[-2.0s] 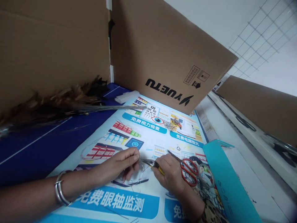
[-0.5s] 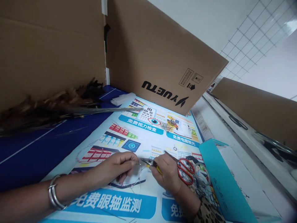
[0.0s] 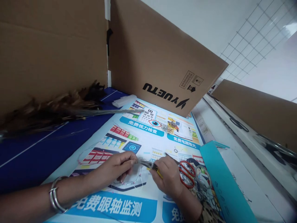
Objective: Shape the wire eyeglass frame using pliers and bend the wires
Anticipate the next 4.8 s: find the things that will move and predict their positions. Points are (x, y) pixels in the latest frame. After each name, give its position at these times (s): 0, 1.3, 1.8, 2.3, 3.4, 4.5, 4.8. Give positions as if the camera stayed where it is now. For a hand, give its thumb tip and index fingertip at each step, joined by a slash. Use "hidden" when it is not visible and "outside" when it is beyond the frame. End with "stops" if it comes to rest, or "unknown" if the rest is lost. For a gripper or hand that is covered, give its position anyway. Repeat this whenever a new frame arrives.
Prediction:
yellow-handled needle-nose pliers: (153, 166) (151, 167) (150, 167) (150, 167) (149, 170) stops
left hand: (138, 159)/(134, 166) (138, 162)/(133, 169) (138, 162)/(131, 170) (139, 161)/(132, 169) (138, 164)/(128, 173) (138, 164)/(130, 172) (139, 160)/(132, 168)
right hand: (152, 169)/(154, 166) (149, 170)/(152, 167) (150, 170)/(153, 165) (149, 171)/(153, 167) (149, 173)/(152, 171) (148, 176)/(150, 175) (147, 174)/(148, 175)

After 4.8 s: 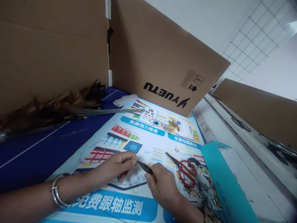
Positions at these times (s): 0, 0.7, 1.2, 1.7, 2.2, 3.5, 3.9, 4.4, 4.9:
thin wire eyeglass frame: (133, 173) (130, 180) (128, 181) (129, 179) (130, 176) (130, 176) (128, 177) stops
left hand: (140, 160)/(133, 168) (136, 168)/(129, 173) (136, 170)/(127, 175) (137, 168)/(128, 174) (137, 161)/(137, 157) (138, 157)/(135, 161) (137, 155)/(134, 160) (137, 157)/(135, 160) (137, 158)/(133, 162)
right hand: (148, 174)/(149, 174) (147, 176)/(151, 175) (145, 180)/(150, 178) (146, 178)/(149, 177) (148, 175)/(149, 174) (149, 175)/(152, 174) (147, 176)/(150, 174) stops

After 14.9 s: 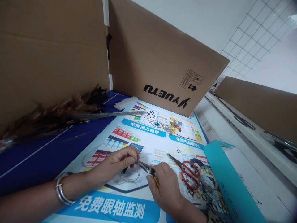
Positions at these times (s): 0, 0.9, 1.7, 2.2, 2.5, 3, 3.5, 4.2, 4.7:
left hand: (136, 157)/(134, 164) (137, 159)/(136, 165) (139, 160)/(138, 160) (139, 161)/(139, 164) (139, 162)/(137, 163) (138, 161)/(134, 163) (137, 162)/(133, 164) (135, 166)/(132, 167) (137, 164)/(135, 163)

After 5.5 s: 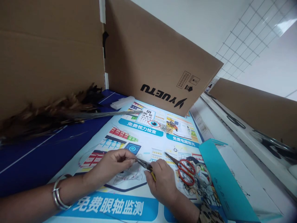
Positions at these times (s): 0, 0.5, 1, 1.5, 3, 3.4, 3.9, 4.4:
left hand: (136, 160)/(134, 162) (134, 159)/(133, 159) (135, 158)/(134, 158) (135, 158)/(133, 159) (135, 151)/(135, 159) (137, 152)/(133, 162) (136, 154)/(132, 165) (137, 157)/(129, 171)

